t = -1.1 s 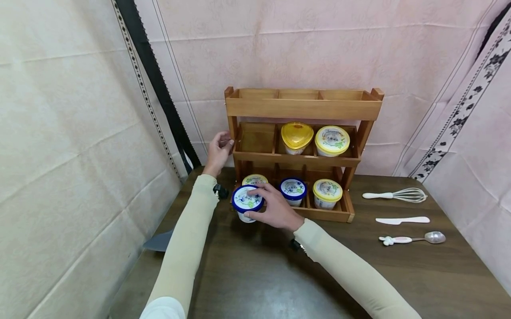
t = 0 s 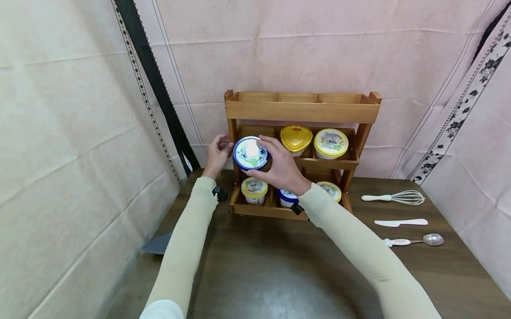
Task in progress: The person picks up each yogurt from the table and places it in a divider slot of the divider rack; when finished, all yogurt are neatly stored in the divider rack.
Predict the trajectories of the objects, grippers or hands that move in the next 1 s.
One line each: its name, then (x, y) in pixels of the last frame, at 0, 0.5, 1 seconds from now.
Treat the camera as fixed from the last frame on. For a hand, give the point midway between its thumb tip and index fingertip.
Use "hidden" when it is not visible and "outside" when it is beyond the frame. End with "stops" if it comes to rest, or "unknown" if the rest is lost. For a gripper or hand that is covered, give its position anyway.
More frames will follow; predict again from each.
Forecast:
yogurt cup with blue lid: (252, 155) (251, 143) (251, 139)
right hand: (250, 157) (250, 146) (249, 140)

